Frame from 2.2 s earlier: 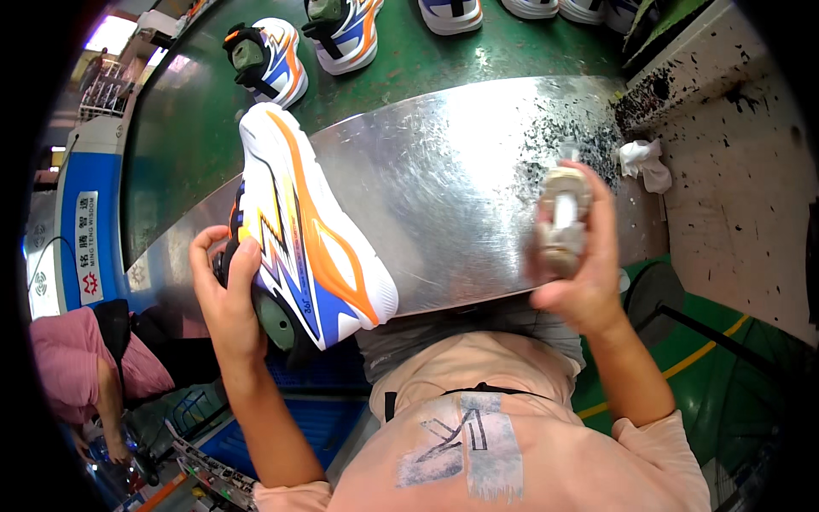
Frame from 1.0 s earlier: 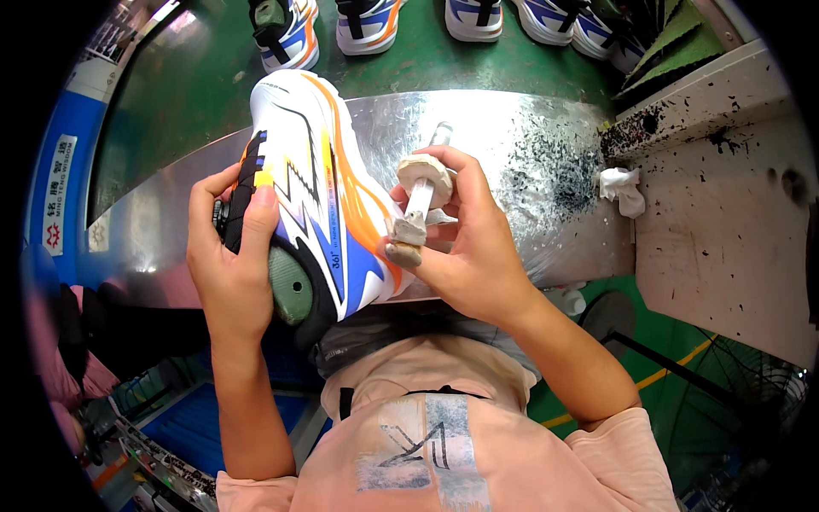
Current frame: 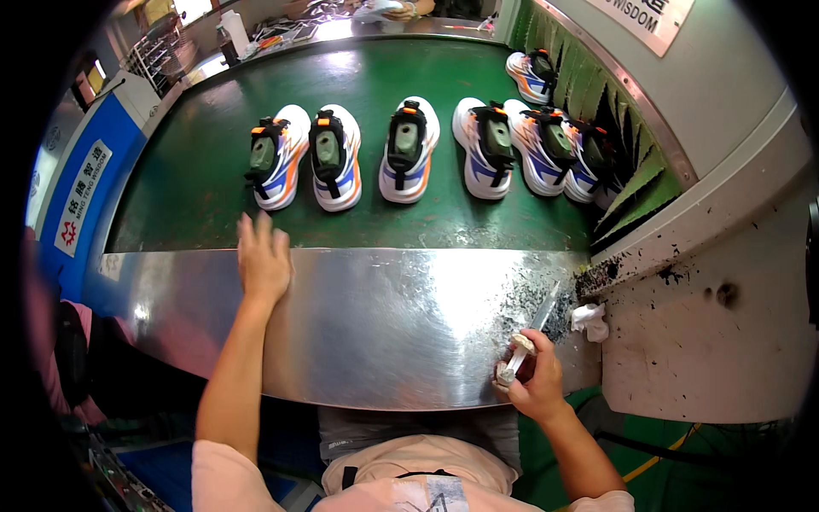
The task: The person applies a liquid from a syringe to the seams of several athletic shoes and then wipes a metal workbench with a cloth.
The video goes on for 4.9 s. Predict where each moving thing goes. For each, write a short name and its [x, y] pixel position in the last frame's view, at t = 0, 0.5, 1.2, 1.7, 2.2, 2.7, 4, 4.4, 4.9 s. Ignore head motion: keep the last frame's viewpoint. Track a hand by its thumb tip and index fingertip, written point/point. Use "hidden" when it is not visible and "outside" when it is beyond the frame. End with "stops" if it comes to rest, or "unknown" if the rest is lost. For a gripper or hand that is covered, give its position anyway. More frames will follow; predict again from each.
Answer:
clear syringe with taped grips: [526, 340] [532, 344] [571, 373] [592, 354] [591, 354] [529, 344] [548, 342] [562, 358] [583, 377]
left hand: [268, 221]/[257, 206] [282, 236]/[278, 245] [277, 232]/[273, 241] [275, 231]/[270, 239] [272, 231]/[265, 237] [269, 229]/[264, 225] stops
right hand: [506, 370]/[522, 332] [524, 367]/[527, 341] [572, 386]/[566, 354] [646, 367]/[590, 332] [649, 374]/[586, 335] [488, 379]/[530, 319] [518, 368]/[539, 335] [552, 384]/[564, 343] [631, 399]/[583, 352]

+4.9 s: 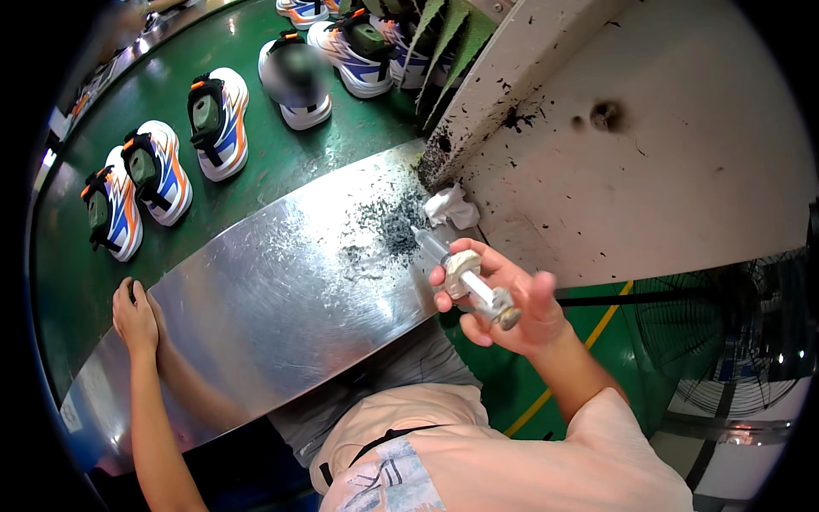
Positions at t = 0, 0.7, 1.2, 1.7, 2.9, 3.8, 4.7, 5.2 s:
clear syringe with taped grips: [459, 273] [464, 250] [446, 258] [428, 307] [460, 268] [434, 238] stops
right hand: [532, 275]/[451, 245] [535, 261]/[448, 228] [424, 265]/[428, 249] [431, 330]/[418, 285] [456, 288]/[455, 247] [375, 276]/[370, 258] [357, 281]/[369, 248] [371, 273]/[370, 267]

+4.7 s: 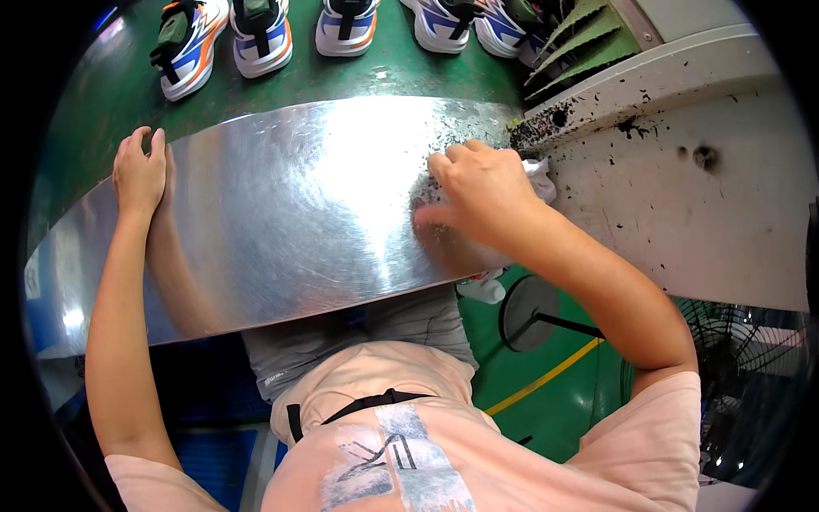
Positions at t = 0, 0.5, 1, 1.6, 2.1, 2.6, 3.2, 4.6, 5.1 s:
clear syringe with taped grips: [528, 192] [528, 192] [529, 200] [531, 207] [534, 219] [496, 204] [481, 202] [454, 201] [461, 230]
left hand: [154, 132]/[143, 131] [153, 132]/[142, 130] [154, 130]/[143, 127] [154, 135]/[144, 132] [179, 124]/[168, 122] [181, 127]/[169, 124] [113, 148]/[113, 144] [194, 337]/[144, 243] [239, 304]/[258, 277]
right hand: [424, 207]/[450, 181] [437, 206]/[439, 201] [433, 195]/[448, 195] [537, 229]/[554, 197] [539, 214]/[535, 218] [439, 262]/[491, 193] [420, 259]/[479, 190] [399, 259]/[453, 188] [412, 307]/[459, 211]

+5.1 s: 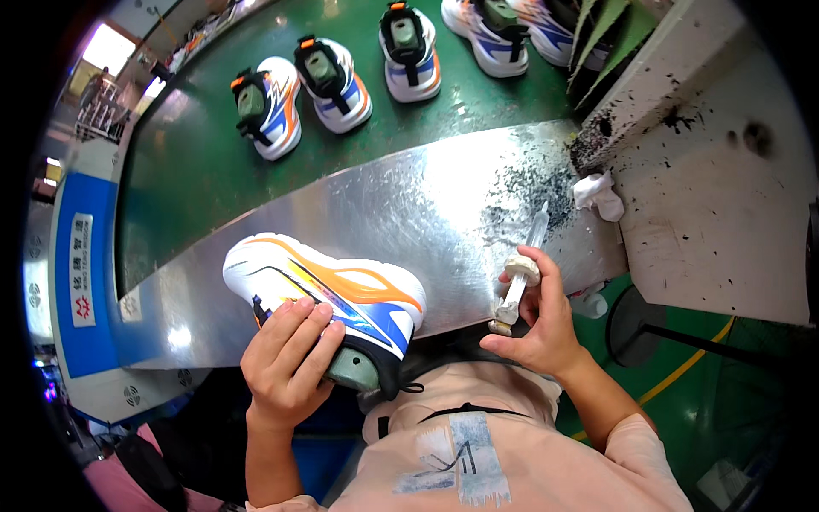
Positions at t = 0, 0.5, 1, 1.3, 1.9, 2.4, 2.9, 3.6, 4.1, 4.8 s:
white, orange and blue sneaker: [330, 302] [337, 297] [342, 296] [337, 299] [332, 296] [330, 297] [332, 326] [362, 303] [348, 312] [287, 325]
clear syringe with taped grips: [523, 265] [425, 212] [400, 210] [383, 226] [512, 241] [522, 288] [522, 288] [538, 285] [254, 270] [210, 281]
left hand: [326, 343]/[337, 325] [328, 336]/[336, 306] [330, 336]/[338, 310] [327, 340]/[339, 312] [327, 334]/[342, 295] [324, 333]/[335, 296] [325, 366]/[331, 358] [345, 358]/[350, 336] [376, 392]/[379, 375] [381, 403]/[377, 383]
right hand: [478, 340]/[521, 245] [400, 280]/[420, 188] [396, 278]/[389, 196] [399, 275]/[365, 208] [481, 306]/[497, 224] [495, 373]/[515, 277] [492, 375]/[516, 271] [515, 368]/[533, 270] [168, 149]/[235, 246] [136, 212]/[214, 271]

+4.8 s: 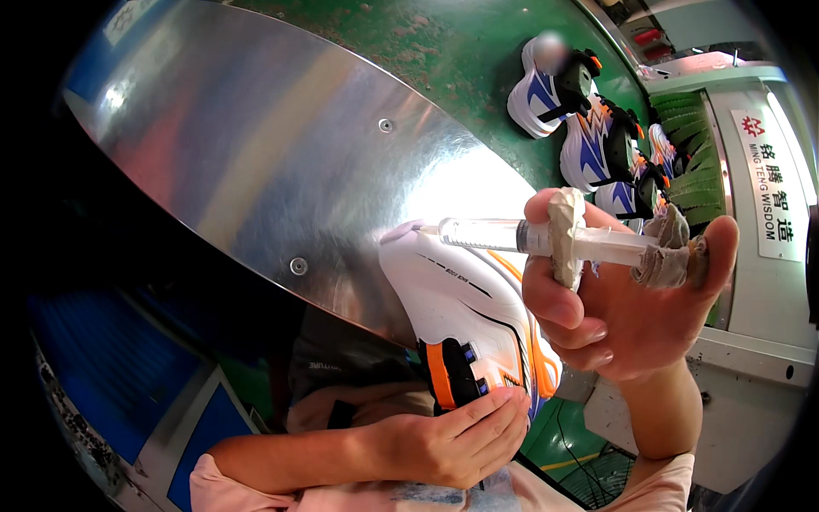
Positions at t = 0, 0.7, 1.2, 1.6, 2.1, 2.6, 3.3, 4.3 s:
white, orange and blue sneaker: [471, 320] [461, 329] [501, 350] [527, 353] [549, 343] [562, 365] [560, 375] [458, 362]
clear syringe with taped grips: [557, 239] [597, 392] [591, 433] [584, 414] [581, 410] [595, 403] [576, 433] [600, 390]
left hand: [496, 436]/[510, 419] [482, 432]/[495, 419] [491, 415]/[510, 405] [506, 403]/[526, 389] [523, 378]/[562, 344] [565, 354]/[599, 307] [602, 329]/[593, 292] [451, 422]/[464, 428]
right hand: [731, 208]/[527, 209] [691, 430]/[571, 366] [655, 459]/[570, 411] [637, 436]/[574, 400] [619, 435]/[555, 392] [622, 431]/[566, 379] [587, 493]/[557, 405] [705, 388]/[566, 371]

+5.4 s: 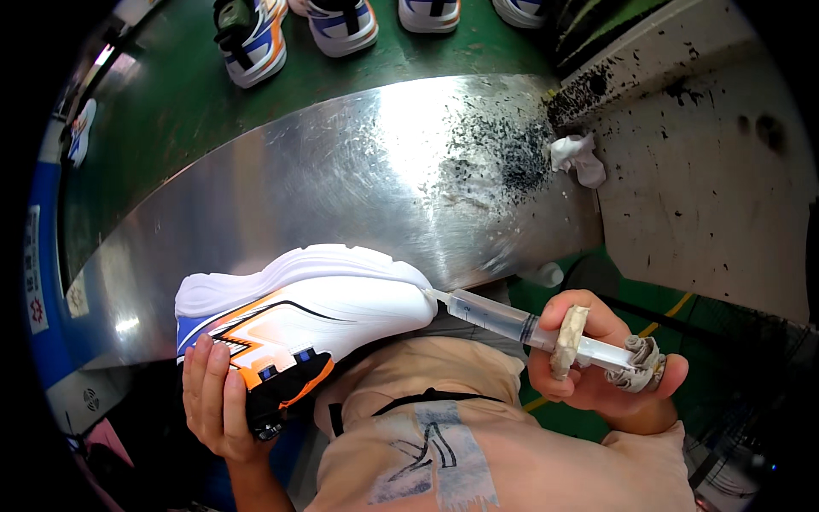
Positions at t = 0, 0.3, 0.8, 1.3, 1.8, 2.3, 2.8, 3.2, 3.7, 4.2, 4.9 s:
white, orange and blue sneaker: [297, 323] [295, 295] [285, 240] [278, 230] [278, 282] [274, 280] [290, 288] [293, 288] [295, 287] [146, 119] [211, 53]
clear syringe with taped grips: [557, 340] [538, 343] [497, 321] [584, 233] [497, 222] [497, 208] [530, 234] [510, 229] [520, 286] [521, 196] [516, 202]
left hand: [275, 380]/[229, 370] [272, 354]/[214, 313] [242, 278]/[223, 192] [225, 255]/[208, 189] [248, 333]/[208, 273] [243, 331]/[207, 272] [265, 344]/[212, 293] [261, 345]/[214, 293] [268, 342]/[216, 298] [117, 129]/[101, 132] [113, 188]/[101, 192]
right hand: [710, 352]/[518, 314] [682, 403]/[501, 310] [587, 426]/[465, 285] [647, 350]/[554, 189] [472, 334]/[484, 194] [452, 303]/[480, 189] [662, 268]/[505, 212] [647, 250]/[470, 213] [665, 348]/[476, 252] [474, 269]/[521, 178] [468, 273]/[512, 188]

